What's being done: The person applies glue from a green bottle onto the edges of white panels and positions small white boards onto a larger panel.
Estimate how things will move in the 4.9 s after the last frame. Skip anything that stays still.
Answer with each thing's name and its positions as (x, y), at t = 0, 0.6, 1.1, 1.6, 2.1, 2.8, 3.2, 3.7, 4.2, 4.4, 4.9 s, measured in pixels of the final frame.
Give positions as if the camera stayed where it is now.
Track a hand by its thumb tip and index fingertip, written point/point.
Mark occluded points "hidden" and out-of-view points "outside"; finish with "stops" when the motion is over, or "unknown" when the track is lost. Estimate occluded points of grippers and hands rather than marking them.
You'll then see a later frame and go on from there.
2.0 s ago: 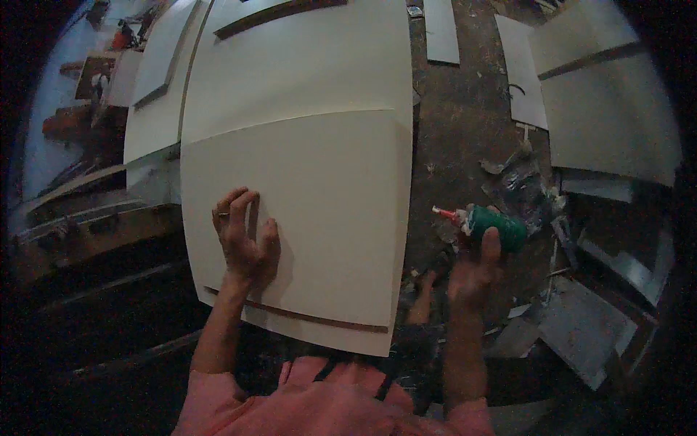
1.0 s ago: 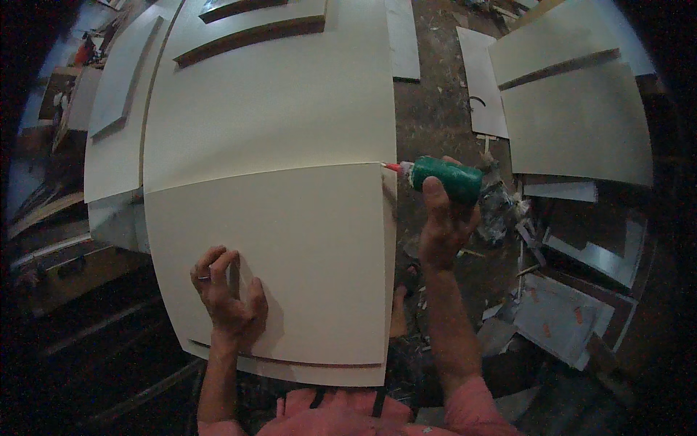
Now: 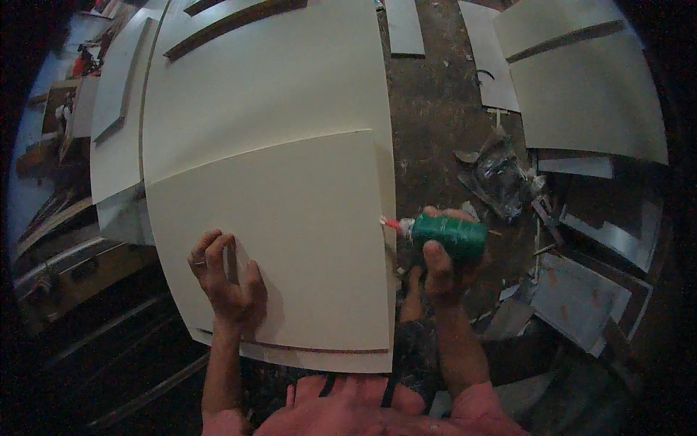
green glue bottle with red nozzle: (446, 234) (429, 342) (476, 350) (527, 337) (540, 292) (519, 270) (522, 205) (476, 24) outside outside outside
left hand: (247, 266)/(228, 240) (239, 255)/(221, 228) (231, 244)/(216, 220) (359, 358)/(369, 324) (305, 370)/(309, 368) (196, 328)/(190, 311) (221, 194)/(209, 168) (261, 113)/(229, 92) (257, 135)/(205, 108) (253, 142)/(196, 119) (251, 149)/(195, 122)
right hand: (429, 241)/(446, 213) (405, 350)/(428, 320) (490, 356)/(474, 344) (545, 340)/(532, 329) (551, 300)/(533, 291) (538, 274)/(519, 262) (537, 195)/(521, 190) (477, 21)/(471, 25) outside outside outside

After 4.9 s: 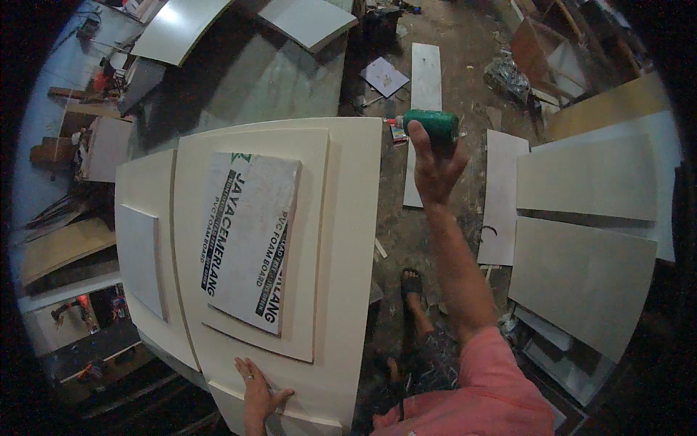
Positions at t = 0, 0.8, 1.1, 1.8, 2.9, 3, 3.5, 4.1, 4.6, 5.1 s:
green glue bottle with red nozzle: (429, 124) (425, 124) (422, 132) (419, 166) (415, 225) (414, 241) (402, 315) (394, 388) (379, 423) outside
left hand: (294, 394)/(244, 361) (294, 396)/(245, 362) (294, 397)/(245, 364) (294, 396)/(245, 363) (295, 393)/(244, 360) (294, 392)/(245, 358) (295, 385)/(244, 351) (300, 375)/(244, 341) (296, 371)/(242, 335) (279, 345)/(232, 315)
right hand: (416, 126)/(424, 124) (409, 127)/(419, 123) (405, 134)/(419, 129) (401, 167)/(420, 154) (397, 224)/(416, 211) (397, 240)/(414, 227) (389, 314)/(402, 305) (381, 387)/(397, 382) (370, 420)/(378, 418) outside

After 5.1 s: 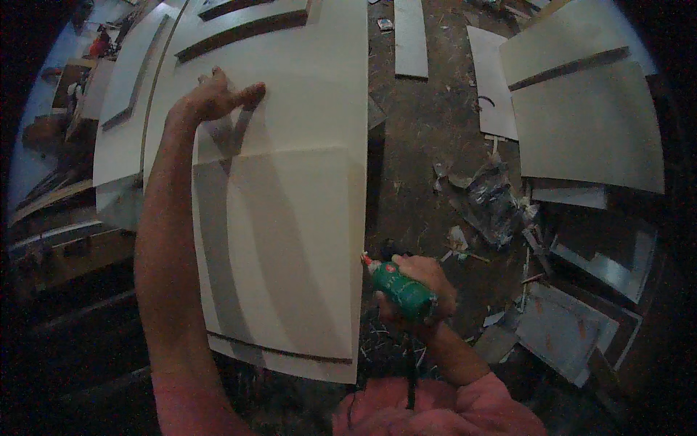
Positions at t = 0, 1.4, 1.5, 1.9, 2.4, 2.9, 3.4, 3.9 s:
green glue bottle with red nozzle: (401, 288) (446, 354) (453, 354) (485, 378) (498, 351) (398, 396) (408, 413) (361, 412)
left hand: (257, 94)/(209, 73) (181, 66)/(214, 46) (194, 62)/(204, 50) (144, 224)/(144, 214) (251, 372)/(254, 372) (188, 333)/(188, 330) (167, 310)/(166, 303) (205, 336)/(199, 319)
right hand: (367, 292)/(391, 261) (452, 358)/(444, 348) (464, 356)/(459, 348) (493, 383)/(488, 371) (521, 358)/(503, 344) (422, 403)/(386, 395) (431, 424)/(407, 409) (388, 420)/(355, 406)

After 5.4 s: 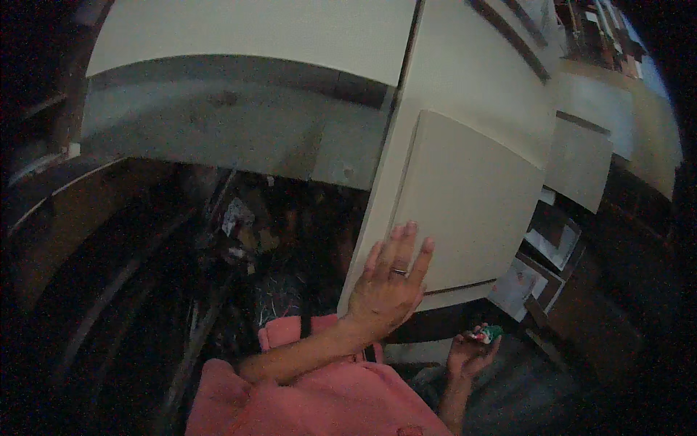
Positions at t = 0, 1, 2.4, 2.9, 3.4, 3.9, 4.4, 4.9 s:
green glue bottle with red nozzle: (487, 332) (486, 335) (477, 314) (460, 291) (458, 271) (459, 266) (458, 253) (469, 249)
square cream-white board with brown edge: (470, 207) (470, 207) (470, 207) (446, 213) (459, 198) (462, 193) (468, 187) (473, 189)
left hand: (422, 287)/(425, 244) (405, 300)/(407, 256) (372, 328)/(347, 292) (351, 288)/(310, 265) (351, 265)/(311, 242) (343, 253)/(309, 230) (344, 242)/(307, 214) (366, 227)/(316, 199)
right hand: (500, 338)/(488, 324) (499, 338)/(488, 325) (488, 316)/(476, 305) (467, 293)/(455, 284) (466, 274)/(452, 264) (469, 270)/(451, 256) (464, 256)/(453, 248) (479, 251)/(470, 244)

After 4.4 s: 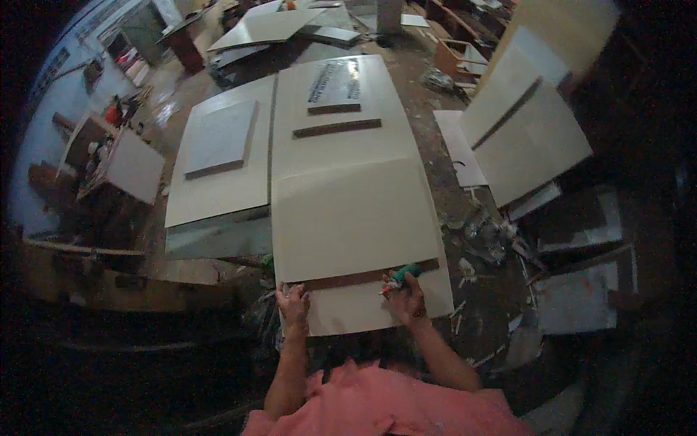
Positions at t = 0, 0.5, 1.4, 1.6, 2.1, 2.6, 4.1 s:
green glue bottle with red nozzle: (404, 275) (410, 266) (466, 342) (457, 343) (459, 334) (464, 333) (450, 336)
square cream-white board with brown edge: (353, 219) (359, 218) (377, 207) stops
left hand: (300, 287)/(282, 278) (314, 276)/(285, 269) (307, 289)/(312, 273) (355, 282)/(373, 274) (367, 267)/(386, 268) (372, 275)/(389, 275) (360, 267)/(378, 264)
right hand: (410, 274)/(397, 273) (420, 263)/(407, 262) (467, 340)/(469, 334) (456, 338)/(454, 339) (455, 327)/(458, 331) (460, 325)/(466, 329) (452, 329)/(455, 330)

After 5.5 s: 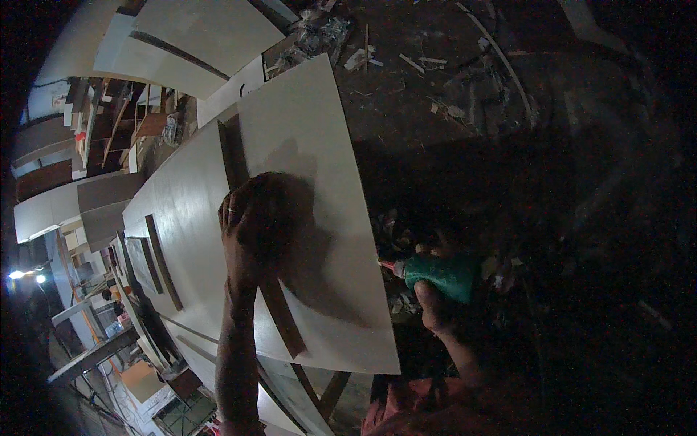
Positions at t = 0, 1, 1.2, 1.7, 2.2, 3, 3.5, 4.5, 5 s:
green glue bottle with red nozzle: (439, 276) (447, 375) (459, 374) (403, 31) (388, 21) (391, 40) (392, 36) (436, 259) (455, 321)
left hand: (280, 217)/(271, 192) (278, 202)/(271, 172) (283, 205)/(271, 173) (301, 222)/(295, 193) (304, 222)/(295, 200) (302, 227)/(294, 197) (303, 228)/(295, 198) (289, 209)/(280, 176) (275, 193)/(270, 162)
right hand: (409, 283)/(413, 257) (437, 355)/(441, 336) (456, 348)/(462, 327) (382, 40)/(392, 32) (369, 30)/(378, 21) (367, 49)/(380, 43) (371, 52)/(381, 29) (418, 263)/(459, 241) (439, 310)/(437, 313)

